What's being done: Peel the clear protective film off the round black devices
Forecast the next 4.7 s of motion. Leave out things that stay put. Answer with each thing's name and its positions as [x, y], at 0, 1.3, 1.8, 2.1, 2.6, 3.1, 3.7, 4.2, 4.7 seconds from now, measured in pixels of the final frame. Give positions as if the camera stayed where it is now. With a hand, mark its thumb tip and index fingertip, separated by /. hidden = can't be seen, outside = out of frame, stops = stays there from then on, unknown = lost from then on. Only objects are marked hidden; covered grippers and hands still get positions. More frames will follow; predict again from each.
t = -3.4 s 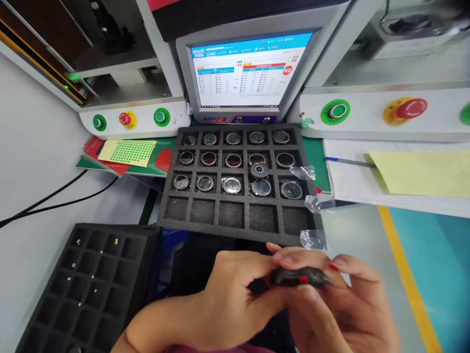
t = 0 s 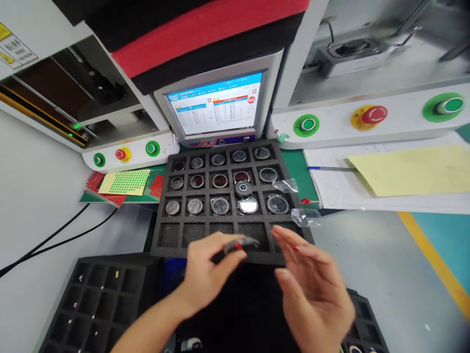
round black device: [236, 246] [204, 191] stops
round black device: [243, 188] [269, 241] [284, 285] [273, 296] [282, 308] [285, 312] [273, 308] [263, 323] [262, 288]
left hand: [242, 247]/[245, 246] [282, 255]/[267, 248] [301, 336]/[309, 267] outside/[294, 272] outside/[286, 279] [301, 350]/[291, 287] [284, 341]/[282, 286] outside/[283, 294] [254, 288]/[282, 301]
right hand: [276, 264]/[296, 255] [305, 262]/[331, 243] [297, 277]/[296, 233] [291, 281]/[291, 245] [298, 315]/[300, 339] [298, 322]/[304, 344] [281, 316]/[290, 332] [273, 332]/[240, 261] [278, 287]/[266, 263]

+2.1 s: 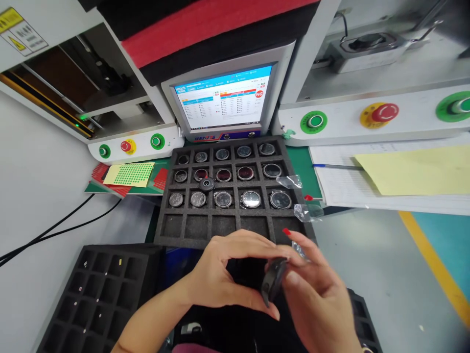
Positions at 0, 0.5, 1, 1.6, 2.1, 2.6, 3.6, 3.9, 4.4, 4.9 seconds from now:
round black device: [274, 279] [282, 290] [285, 292] [273, 288] [263, 302] [263, 273] [266, 329] [266, 322] [271, 316] [268, 333]
left hand: [293, 337]/[295, 258] [300, 334]/[287, 264] [299, 329]/[292, 271] [283, 320]/[283, 270] [281, 343]/[285, 276] [257, 270]/[282, 285] [276, 338]/[276, 331] [264, 320]/[276, 304] [270, 309]/[281, 299] [273, 348]/[278, 338]
right hand: [292, 267]/[293, 235] [298, 296]/[298, 319] [297, 303]/[302, 323] [282, 297]/[289, 313] [274, 310]/[242, 249] [278, 273]/[268, 251] [278, 323]/[264, 314] [280, 315]/[271, 315] [312, 343]/[277, 312] [270, 341]/[282, 312]

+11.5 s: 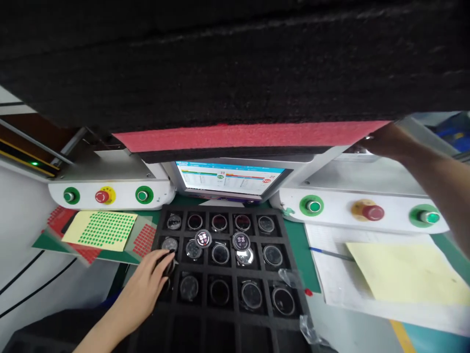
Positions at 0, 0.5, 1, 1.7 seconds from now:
round black device: hidden [377, 130] [363, 268] [344, 283]
round black device: [168, 267] [178, 259] [172, 273] [164, 295]
left hand: [160, 269]/[175, 252] [176, 266]/[186, 248] [200, 251]/[200, 230] [208, 248]/[209, 234]

